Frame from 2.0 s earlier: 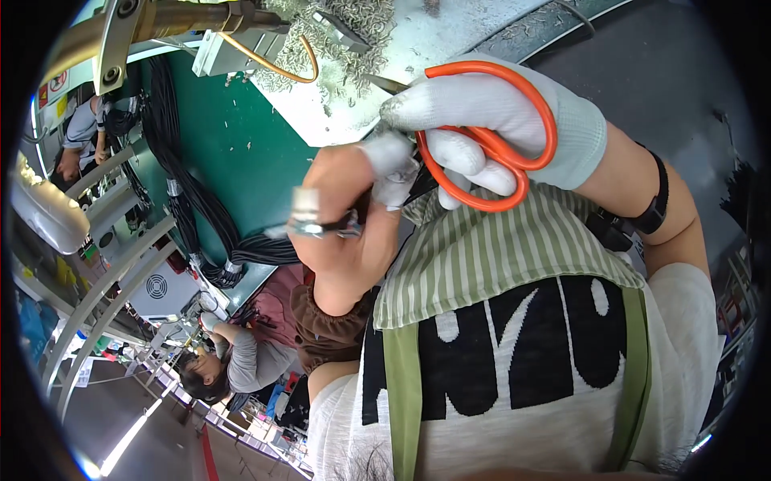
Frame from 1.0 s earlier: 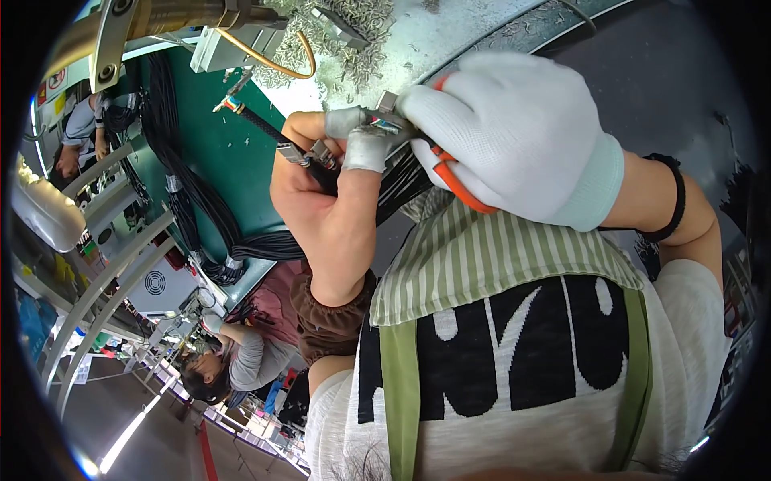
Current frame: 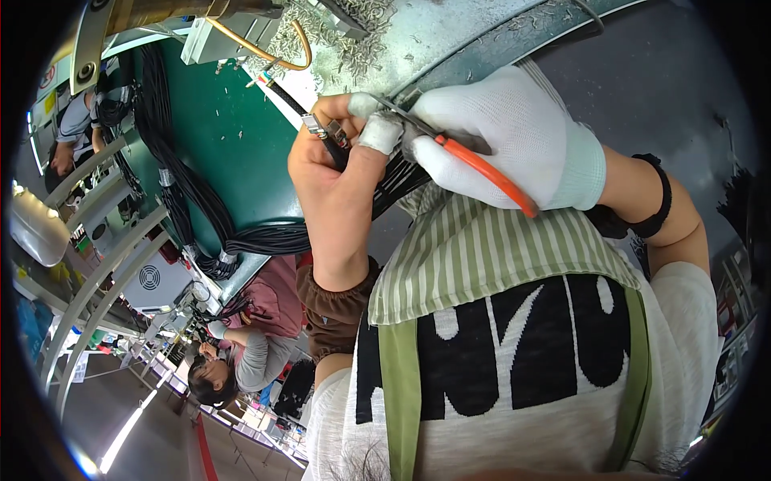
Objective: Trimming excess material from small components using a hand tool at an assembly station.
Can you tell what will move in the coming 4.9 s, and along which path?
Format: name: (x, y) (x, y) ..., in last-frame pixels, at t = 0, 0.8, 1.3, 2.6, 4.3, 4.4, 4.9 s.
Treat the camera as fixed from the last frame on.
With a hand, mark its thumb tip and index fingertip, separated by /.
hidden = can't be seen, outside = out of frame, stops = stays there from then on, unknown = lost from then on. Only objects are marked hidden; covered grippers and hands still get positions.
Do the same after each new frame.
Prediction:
orange-handled scissors: (458, 149) (395, 8) (383, 12) (457, 121) (456, 146) (456, 146) (447, 131)
black cables with metal connectors: (323, 135) (272, 62) (267, 78) (355, 142) (339, 123) (339, 123) (358, 118)
black cable with metal connector: (398, 106) (332, 31) (337, 48) hidden hidden hidden hidden
left hand: (376, 117)/(358, 106) (316, 41)/(307, 42) (309, 53)/(302, 61) (382, 138)/(357, 97) (369, 103)/(348, 88) (371, 102)/(349, 88) (394, 99)/(375, 89)
right hand: (434, 152)/(436, 131) (336, 11)/(374, 28) (334, 24)/(385, 43) (426, 127)/(437, 91) (427, 139)/(445, 133) (428, 139)/(446, 132) (440, 108)/(442, 91)

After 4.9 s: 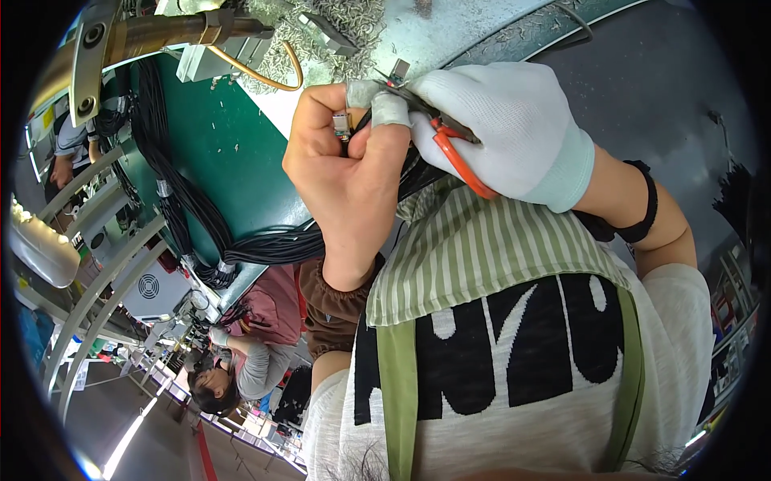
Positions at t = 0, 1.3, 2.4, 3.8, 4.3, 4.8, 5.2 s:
orange-handled scissors: (446, 137) (387, 17) (413, 145) (456, 98) (496, 141) (465, 136) (437, 143)
black cables with metal connectors: (357, 125) (283, 82) (344, 125) (367, 187) (413, 168) (395, 127) (366, 113)
left hand: (392, 106)/(373, 96) (319, 58)/(306, 47) (314, 111)/(350, 92) (347, 207)/(331, 139) (354, 178)/(369, 184) (391, 143)/(386, 113) (361, 128)/(357, 113)
right hand: (438, 115)/(440, 98) (338, 22)/(384, 42) (397, 144)/(395, 105) (384, 160)/(414, 132) (444, 162)/(396, 161) (424, 128)/(405, 94) (424, 102)/(417, 83)

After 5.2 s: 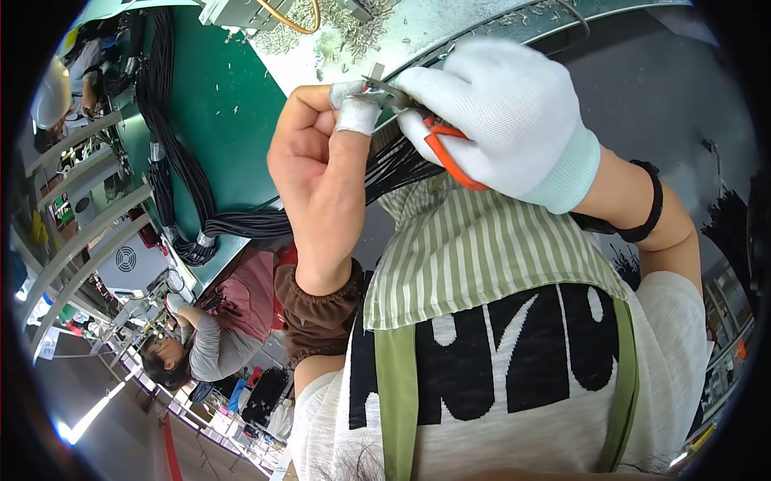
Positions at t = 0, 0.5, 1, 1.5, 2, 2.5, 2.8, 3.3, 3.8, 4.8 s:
orange-handled scissors: (436, 135) (448, 132) (453, 120) (428, 12) (429, 3) outside outside (485, 154) (473, 156) (590, 106)
black cables with metal connectors: (369, 96) (360, 94) (385, 88) (316, 26) (338, 11) (339, 26) (341, 13) (367, 114) (363, 117) hidden
left hand: (361, 110)/(360, 94) (370, 102)/(351, 83) (370, 94)/(366, 75) (307, 20)/(319, 22) (313, 12)/(319, 26) (307, 36)/(302, 44) (314, 35)/(315, 34) (351, 132)/(364, 92) (341, 140)/(366, 100) (425, 162)/(428, 149)
right hand: (428, 93)/(424, 72) (417, 140)/(430, 128) (415, 126)/(428, 122) outside outside/(387, 3) outside/(382, 18) outside/(370, 17) (445, 165)/(455, 194) (435, 166)/(451, 194) (548, 88)/(525, 62)

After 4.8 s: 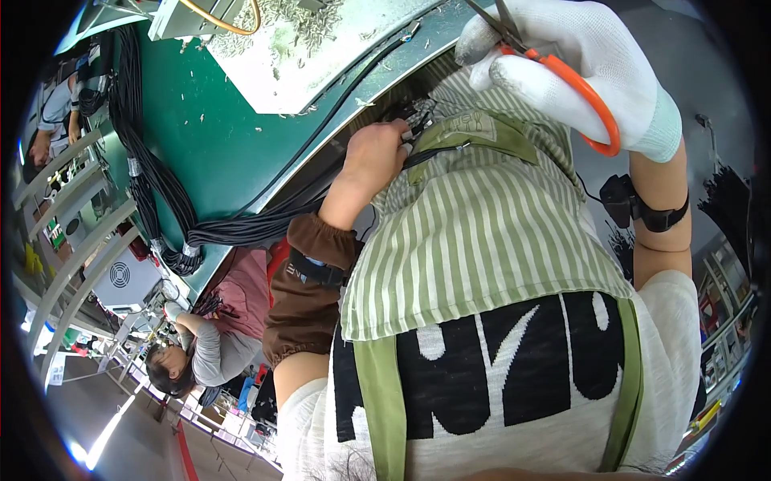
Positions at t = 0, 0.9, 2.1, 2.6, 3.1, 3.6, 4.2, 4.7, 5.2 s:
orange-handled scissors: (557, 70) (452, 134) (425, 150) (428, 140) (385, 10) (357, 35) (355, 43) (350, 45) (345, 51)
black cable with metal connector: (412, 127) (394, 161) (343, 116) (359, 100) (324, 41) (308, 62) (309, 69) (304, 71) (305, 77)
left hand: (405, 146)/(407, 133) (371, 166)/(367, 147) (342, 122)/(316, 106) (349, 112)/(339, 90) (308, 49)/(319, 53) (310, 73)/(309, 94) (303, 91)/(304, 96) (303, 88)/(303, 92) (299, 95)/(296, 106)
right hand: (507, 56)/(483, 33) (403, 142)/(425, 168) (401, 150)/(414, 136) (400, 132)/(404, 121) (343, 13)/(377, 21) (317, 52)/(358, 57) (318, 66)/(358, 64) (309, 60)/(347, 68) (310, 71)/(344, 72)

